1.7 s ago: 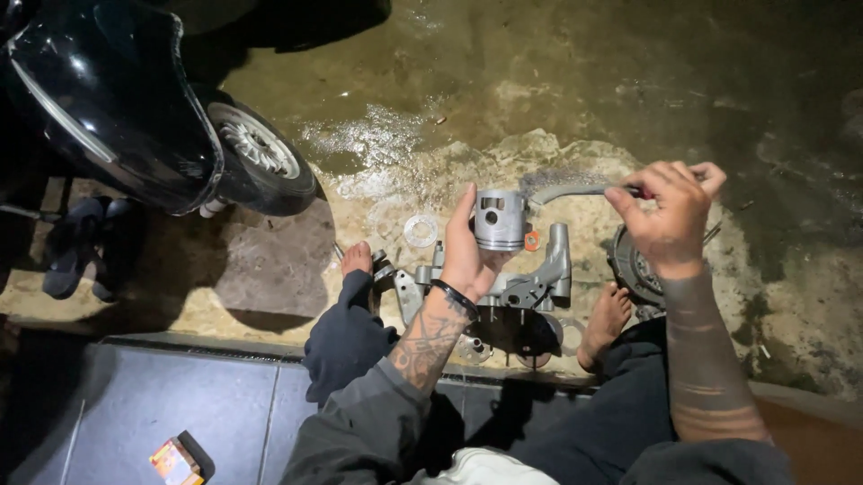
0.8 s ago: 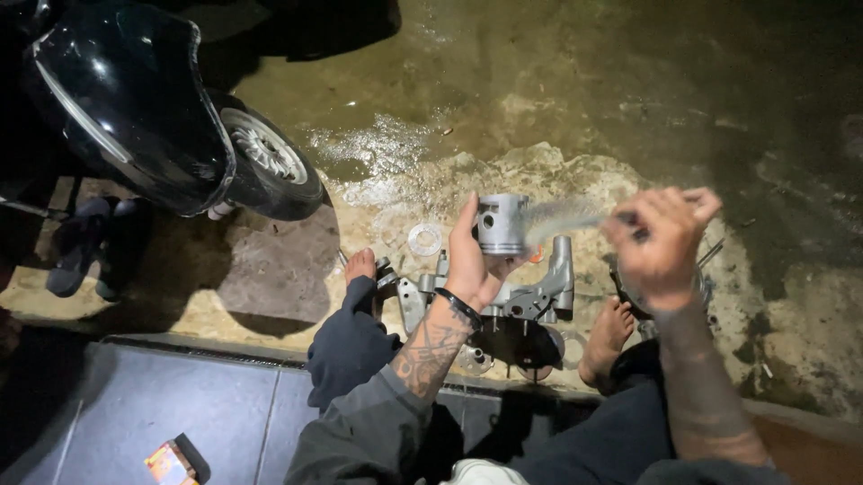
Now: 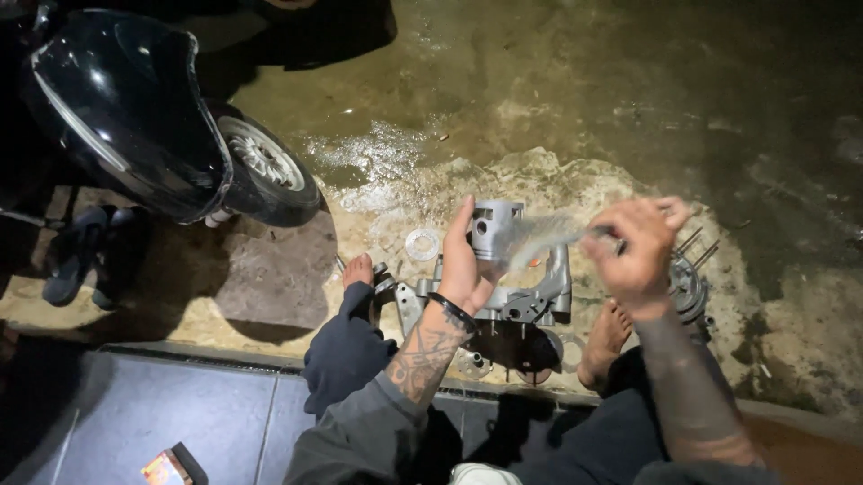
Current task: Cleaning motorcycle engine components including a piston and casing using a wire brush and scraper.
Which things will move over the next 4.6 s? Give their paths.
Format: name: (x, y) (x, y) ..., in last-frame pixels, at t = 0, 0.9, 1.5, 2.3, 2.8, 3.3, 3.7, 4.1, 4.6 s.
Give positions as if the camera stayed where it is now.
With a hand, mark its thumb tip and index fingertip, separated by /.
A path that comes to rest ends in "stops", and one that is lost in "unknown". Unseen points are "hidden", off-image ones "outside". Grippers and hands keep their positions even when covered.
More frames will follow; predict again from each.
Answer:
silver metal piston: (496, 229) (498, 224) (500, 223) (494, 237) (497, 256) (507, 274) (521, 267) (530, 243) (536, 258)
wire brush with red handle: (577, 234) (556, 250) (579, 190) (561, 219) (566, 229) (571, 239) (576, 259) (596, 224) (595, 239)
left hand: (466, 198)/(491, 213) (468, 195)/(492, 207) (471, 198)/(502, 203) (462, 219)/(487, 214) (468, 242)/(497, 243) (480, 259)/(506, 256) (495, 244)/(529, 251) (507, 216)/(545, 230) (508, 234)/(535, 230)
right hand: (572, 239)/(592, 229) (540, 255)/(559, 244) (584, 191)/(594, 196) (575, 214)/(602, 229) unknown

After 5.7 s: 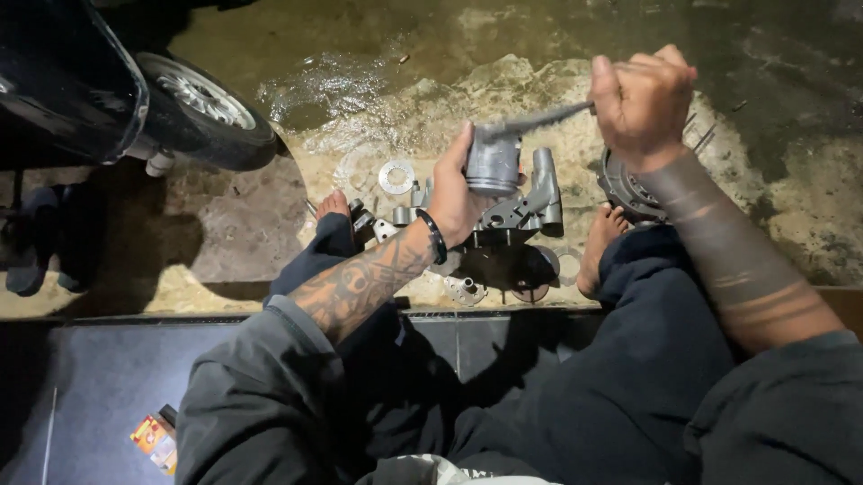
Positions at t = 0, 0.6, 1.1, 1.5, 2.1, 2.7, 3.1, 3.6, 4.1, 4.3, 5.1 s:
silver metal piston: (494, 159) (500, 167) (495, 164) (488, 163) (483, 160) (485, 170) (486, 171) (490, 174) (494, 176) (494, 177) (488, 181)
wire brush with red handle: (573, 110) (567, 133) (570, 129) (580, 116) (569, 133) (552, 157) (563, 138) (550, 173) (558, 163) (551, 184) (570, 162)
left hand: (467, 125)/(509, 135) (474, 126)/(515, 146) (468, 126)/(509, 142) (465, 122)/(505, 139) (450, 119)/(483, 135) (458, 125)/(486, 141) (463, 128)/(496, 142) (461, 137)/(483, 146) (474, 136)/(492, 151) (473, 133)/(502, 149) (467, 133)/(499, 161)
right hand: (599, 65)/(605, 114) (575, 84)/(588, 119) (572, 92)/(597, 114) (585, 78)/(610, 100) (570, 91)/(594, 117) (552, 104)/(573, 126) (561, 91)/(584, 117) (547, 126)/(569, 146) (558, 110)/(582, 137) (548, 136)/(579, 159) (575, 106)/(599, 136)

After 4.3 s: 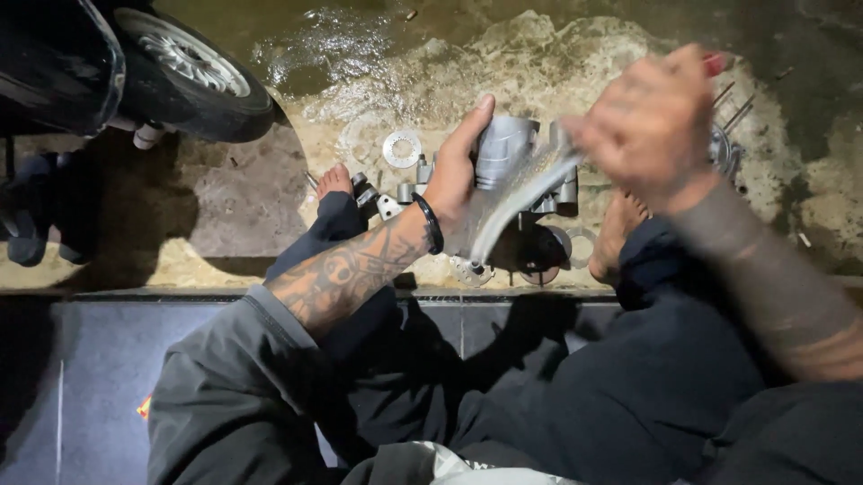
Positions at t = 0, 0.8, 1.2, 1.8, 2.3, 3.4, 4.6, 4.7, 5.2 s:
silver metal piston: (504, 152) (497, 157) (500, 148) (496, 142) (505, 142) (506, 139) (504, 133) stops
wire brush with red handle: (566, 162) (590, 136) (594, 130) (572, 149) (598, 130) (565, 170) (612, 100) (589, 138) (602, 129)
left hand: (481, 102)/(514, 121) (474, 103)/(510, 135) (477, 98)/(515, 126) (468, 89)/(496, 115) (477, 91)/(517, 112) (479, 85)/(516, 106) (471, 82)/(504, 110) (473, 84)/(513, 108) (471, 78)/(511, 105)
right hand: (566, 106)/(600, 132) (600, 71)/(625, 106) (602, 70)/(632, 112) (580, 87)/(603, 111) (606, 71)/(628, 113) (569, 99)/(601, 124) (631, 41)/(646, 86) (609, 72)/(630, 111) (621, 65)/(637, 110)

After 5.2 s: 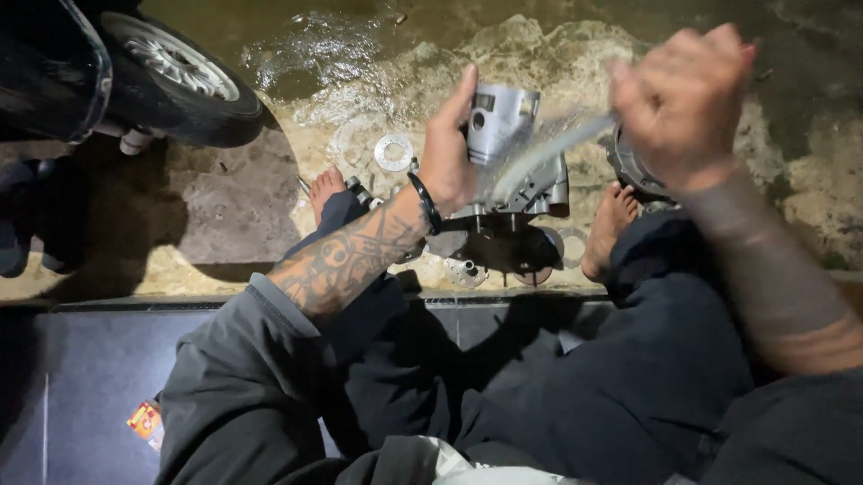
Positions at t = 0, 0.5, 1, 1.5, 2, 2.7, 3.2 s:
silver metal piston: (500, 125) (505, 120) (510, 123) (513, 132) (516, 127) (510, 132) (514, 138)
wire brush with red handle: (597, 125) (578, 147) (613, 101) (573, 159) (625, 102) (611, 105) (573, 160)
left hand: (467, 74)/(506, 101) (483, 83)/(518, 96) (477, 81)/(511, 94) (489, 82)/(516, 112) (492, 79)/(521, 104) (489, 80)/(517, 115) (490, 86)/(519, 114)
right hand: (616, 61)/(631, 107) (597, 79)/(617, 117) (637, 44)/(653, 95) (589, 88)/(614, 120) (646, 47)/(664, 94) (628, 43)/(644, 90) (592, 83)/(615, 123)

